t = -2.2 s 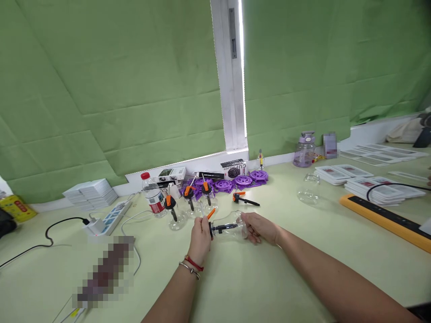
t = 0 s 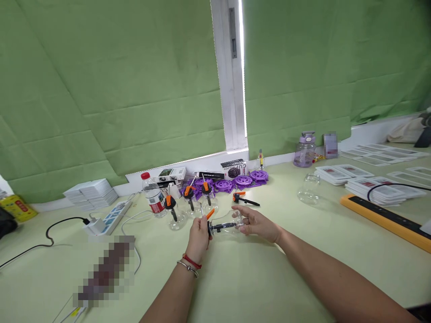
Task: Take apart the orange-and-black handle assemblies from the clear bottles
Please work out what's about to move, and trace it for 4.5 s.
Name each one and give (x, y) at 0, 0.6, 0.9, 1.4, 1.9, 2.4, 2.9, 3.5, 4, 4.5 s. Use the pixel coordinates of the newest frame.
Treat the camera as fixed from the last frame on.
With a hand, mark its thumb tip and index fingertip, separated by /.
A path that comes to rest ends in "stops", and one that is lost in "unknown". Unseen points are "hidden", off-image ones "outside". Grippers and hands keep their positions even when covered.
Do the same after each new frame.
orange-and-black handle assembly: (212, 228) (212, 228) (212, 228) (212, 223) (230, 210) (231, 203) (224, 192) (220, 183) stops
clear bottle: (232, 224) (232, 226) (232, 225) (233, 232) (233, 230) (234, 222) (227, 208) (223, 198) stops
orange-and-black handle assembly: (241, 198) (241, 198) (241, 198) (241, 198) (241, 198) (241, 198) (241, 198) (241, 198) (234, 210) (228, 234)
left hand: (205, 215)/(210, 221) (205, 215)/(208, 223) (204, 215)/(207, 223) (212, 219)/(206, 214) (226, 237)/(226, 224) (228, 242)/(228, 221) (226, 245)/(227, 225) (226, 247)/(227, 227) (224, 239)/(220, 217) (225, 230)/(221, 219)
right hand: (240, 228)/(233, 208) (239, 226)/(233, 209) (239, 226)/(233, 210) (241, 246)/(232, 218) (242, 242)/(235, 222) (235, 230)/(235, 210) (231, 215)/(232, 198) (231, 204)/(236, 190) (242, 214)/(240, 212) (240, 237)/(233, 231)

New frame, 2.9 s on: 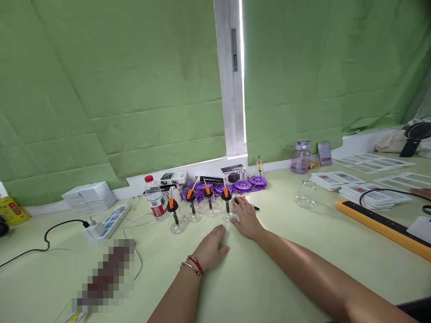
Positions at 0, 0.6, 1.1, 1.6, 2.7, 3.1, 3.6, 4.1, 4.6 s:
orange-and-black handle assembly: (226, 196) (223, 186) stops
clear bottle: (228, 211) (225, 201) stops
orange-and-black handle assembly: (256, 208) (256, 208) (239, 211) (234, 231) (224, 239) (221, 236) (208, 223) (206, 224) (211, 226)
clear bottle: (306, 195) (306, 195) (306, 195) (306, 195) (307, 193) (299, 193) (254, 193) (252, 211) (248, 225)
left hand: (228, 248)/(228, 228) (228, 250)/(229, 230) (226, 242)/(222, 221) (227, 233)/(223, 222) (228, 235)/(221, 223) (226, 234)/(222, 225) (211, 216)/(207, 215) (206, 216)/(203, 217) (211, 217)/(208, 218)
right hand: (232, 218)/(233, 202) (232, 208)/(236, 194) (243, 218)/(240, 216) (241, 240)/(235, 234) (295, 197)/(319, 195) (290, 199)/(310, 192) (254, 204)/(258, 189) (257, 206)/(254, 203) (252, 223)/(247, 213)

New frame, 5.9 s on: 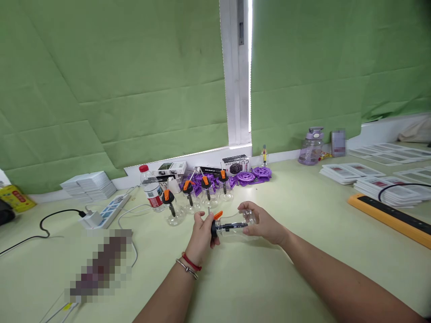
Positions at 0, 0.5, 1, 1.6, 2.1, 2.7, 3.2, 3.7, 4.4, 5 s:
left hand: (212, 211)/(209, 213) (216, 211)/(218, 226) (216, 213)/(215, 227) (209, 210)/(210, 224) stops
right hand: (243, 231)/(240, 210) (243, 238)/(240, 213) (240, 217)/(240, 215) (244, 224)/(237, 205) (245, 208)/(238, 217) (245, 210)/(240, 217) (246, 210)/(240, 207) (244, 210)/(247, 225) (244, 214)/(240, 214) (243, 211)/(238, 206)

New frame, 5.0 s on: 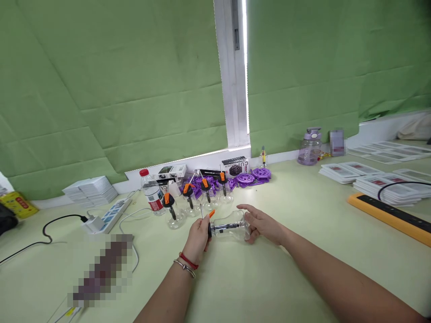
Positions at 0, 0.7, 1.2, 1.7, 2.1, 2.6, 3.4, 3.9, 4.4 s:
right hand: (243, 212)/(238, 208) (243, 213)/(237, 212) (244, 229)/(236, 211) (243, 214)/(241, 219) (243, 214)/(237, 210) (243, 223)/(237, 208) (244, 218)/(237, 207) (243, 216)/(244, 228) (245, 216)/(237, 207)

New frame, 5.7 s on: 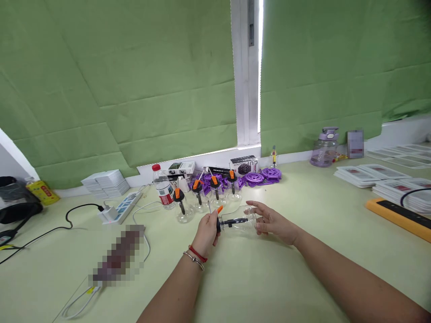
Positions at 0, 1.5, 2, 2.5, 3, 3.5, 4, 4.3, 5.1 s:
right hand: (254, 224)/(247, 203) (253, 213)/(246, 210) (254, 221)/(248, 206) (253, 216)/(247, 211) (254, 210)/(250, 221) (252, 225)/(245, 203) (252, 214)/(244, 215) (255, 210)/(252, 229) (254, 218)/(245, 209)

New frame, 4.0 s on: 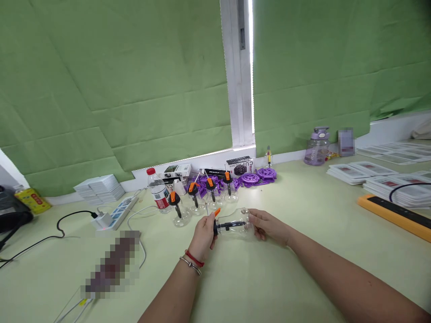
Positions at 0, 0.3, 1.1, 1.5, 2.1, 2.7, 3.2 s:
right hand: (248, 215)/(241, 216) (251, 211)/(248, 231) (249, 220)/(241, 211) (248, 216)/(242, 218) (248, 213)/(246, 224) (247, 214)/(244, 224) (247, 220)/(238, 208)

